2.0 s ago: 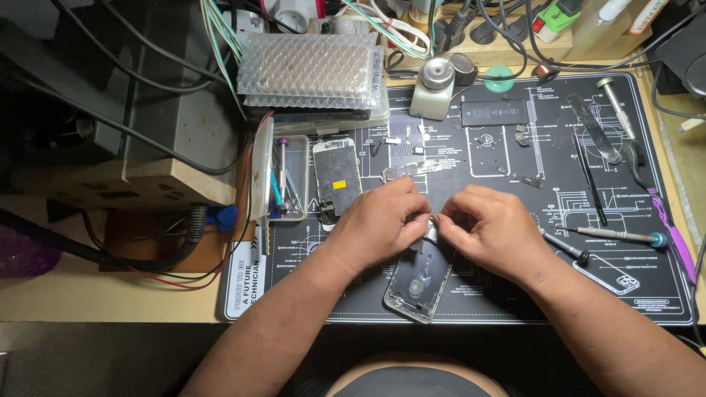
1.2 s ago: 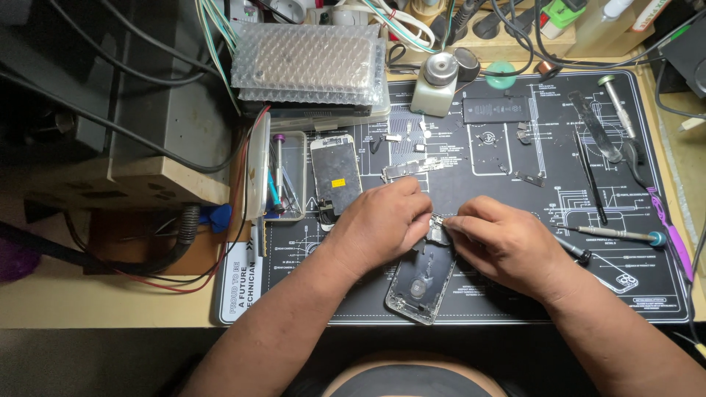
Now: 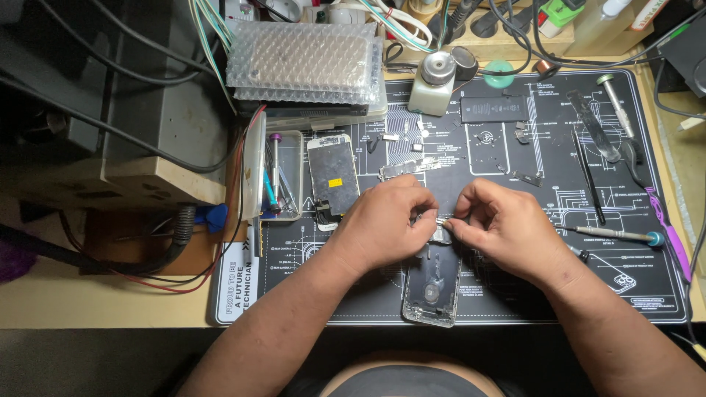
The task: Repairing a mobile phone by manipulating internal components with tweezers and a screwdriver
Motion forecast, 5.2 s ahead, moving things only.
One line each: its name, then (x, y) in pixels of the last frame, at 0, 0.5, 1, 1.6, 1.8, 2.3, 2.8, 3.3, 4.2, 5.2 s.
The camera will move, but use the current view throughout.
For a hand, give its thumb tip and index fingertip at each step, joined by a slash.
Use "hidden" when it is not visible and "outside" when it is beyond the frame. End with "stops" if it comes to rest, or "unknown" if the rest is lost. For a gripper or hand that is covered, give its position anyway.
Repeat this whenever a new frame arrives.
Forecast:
right hand: (455, 226)/(462, 215) (461, 222)/(461, 219) (463, 227)/(464, 224) (460, 228)/(464, 227) (459, 228)/(462, 225) (461, 228)/(471, 226) (467, 230)/(474, 227) (464, 233)/(475, 227) (462, 234)/(477, 235) (465, 248)/(454, 228)

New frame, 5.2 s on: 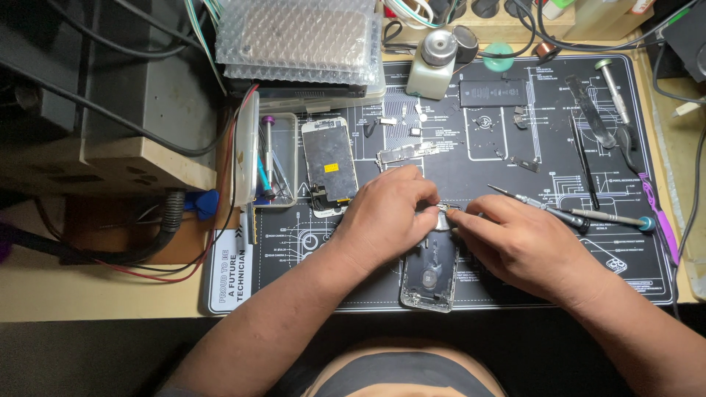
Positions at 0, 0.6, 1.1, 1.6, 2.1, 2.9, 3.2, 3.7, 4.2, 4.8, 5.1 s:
left hand: (432, 210)/(432, 206) (408, 200)/(429, 145) (415, 217)/(431, 175) (415, 209)/(427, 193) (416, 209)/(428, 188) (413, 209)/(425, 184) (412, 210)/(426, 182) (417, 222)/(428, 187) (415, 229)/(427, 189) (413, 228)/(423, 195) (412, 234)/(425, 196)
right hand: (463, 234)/(453, 214) (448, 235)/(445, 214) (455, 239)/(447, 213) (448, 231)/(448, 215) (459, 233)/(447, 213) (451, 230)/(449, 218) (448, 230)/(457, 217) (436, 225)/(438, 211) (438, 223)/(431, 207) (432, 225)/(438, 224) (436, 222)/(440, 225)

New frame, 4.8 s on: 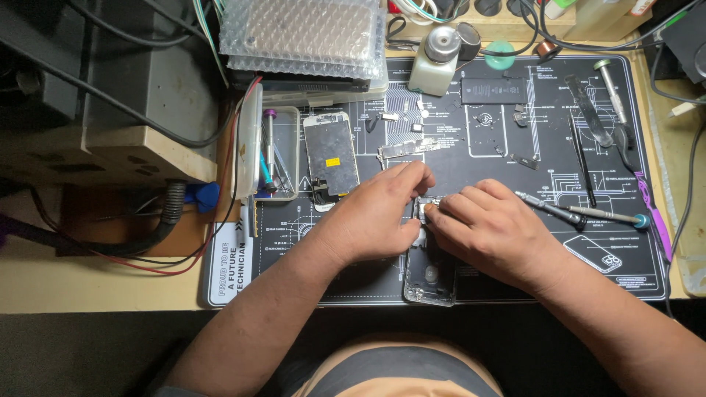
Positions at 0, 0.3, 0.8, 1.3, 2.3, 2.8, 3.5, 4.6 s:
left hand: (414, 223)/(425, 190) (413, 229)/(427, 191) (415, 232)/(426, 190) (413, 231)/(427, 187) (420, 225)/(422, 186) (422, 231)/(423, 179) (410, 200)/(420, 179) (416, 198)/(425, 183)
right hand: (433, 219)/(439, 219) (438, 217)/(441, 219) (437, 216)/(442, 219) (433, 221)/(438, 220) (452, 218)/(438, 207) (447, 198)/(439, 188) (442, 202)/(450, 198) (437, 198)/(438, 195)

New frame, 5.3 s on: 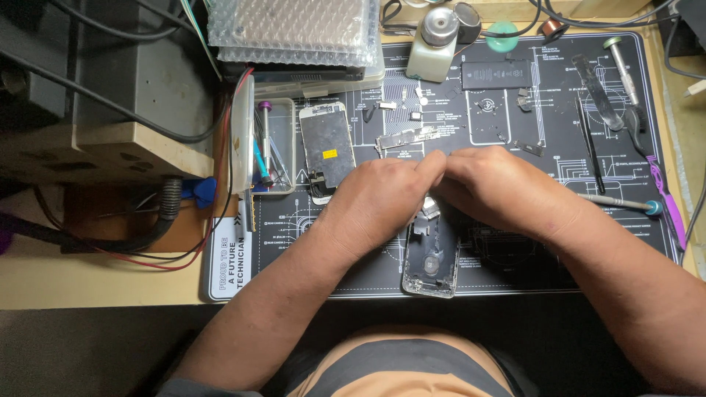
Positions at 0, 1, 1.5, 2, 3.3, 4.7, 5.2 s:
black metal tweezers: (590, 146) (590, 146) (590, 146) (587, 132) (519, 186) (467, 222) (480, 214)
left hand: (414, 183)/(423, 180) (415, 188)/(418, 187) (418, 193)/(413, 174) (409, 188)/(412, 176) (405, 186)/(409, 169) stops
right hand: (442, 185)/(443, 184) (450, 195)/(450, 187) (455, 197)/(441, 200) (602, 149)/(605, 146) (485, 193)/(473, 177) (457, 223)/(441, 204) (464, 223)/(451, 203)

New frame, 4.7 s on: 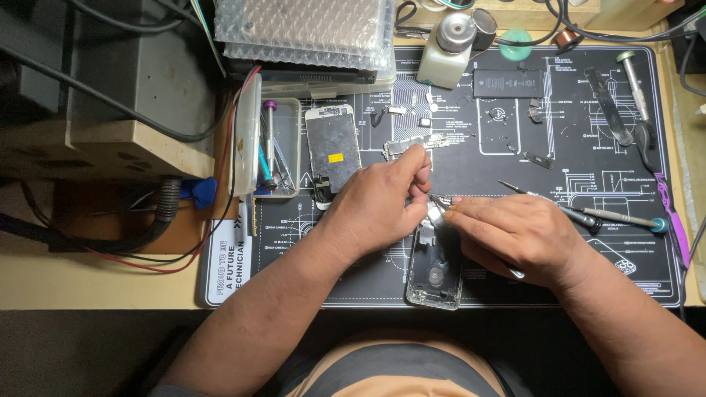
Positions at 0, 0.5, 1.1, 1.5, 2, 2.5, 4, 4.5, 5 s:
black metal tweezers: (477, 236) (490, 228) (492, 231) (503, 216) (507, 225) (502, 227) (505, 231) (503, 224) (505, 224)
left hand: (414, 197)/(419, 180) (416, 196)/(421, 179) (419, 205)/(428, 190) (423, 201)/(430, 203) (427, 205)/(430, 211) (427, 202)/(433, 205) (423, 198)/(425, 205) stops
right hand: (465, 236)/(450, 216) (472, 236)/(459, 215) (472, 232)/(459, 217) (476, 220)/(462, 206) (479, 229)/(463, 211) (476, 232)/(461, 215) (479, 233)/(462, 217) (480, 226)/(464, 211) (481, 226)/(464, 211)

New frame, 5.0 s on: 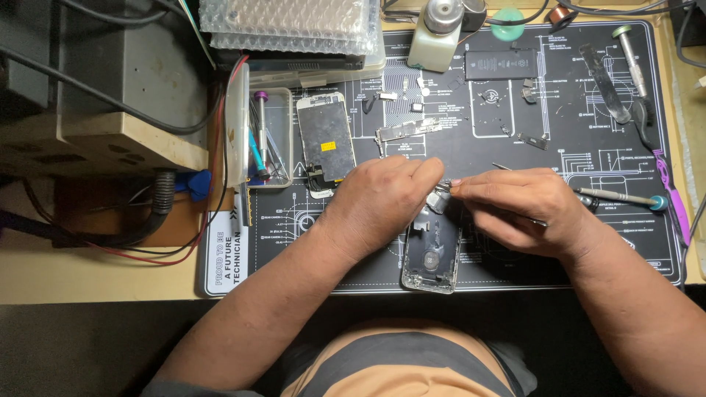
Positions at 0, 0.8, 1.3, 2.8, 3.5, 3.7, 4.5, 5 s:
opened phone rear housing: (431, 237) (436, 236) (436, 237) (450, 208) stops
black metal tweezers: (495, 205) (536, 183) (519, 193) hidden hidden hidden hidden hidden
gray screwdriver with black cap: (576, 195) hidden hidden (545, 183) (543, 120) (548, 124) (566, 71) (559, 77)
left hand: (417, 179)/(418, 189) (415, 186)/(426, 167) (416, 186)/(425, 168) (416, 164)/(426, 162) (447, 156)/(430, 158) (439, 133)/(423, 134) (415, 117)/(418, 117) (418, 117)/(413, 120)
right hand: (473, 208)/(456, 194) (505, 186)/(499, 176) (494, 193)/(493, 195) (566, 165)/(566, 151) (539, 128)/(536, 106) (542, 101)/(518, 101) (534, 90)/(511, 95) (529, 99)/(513, 99)

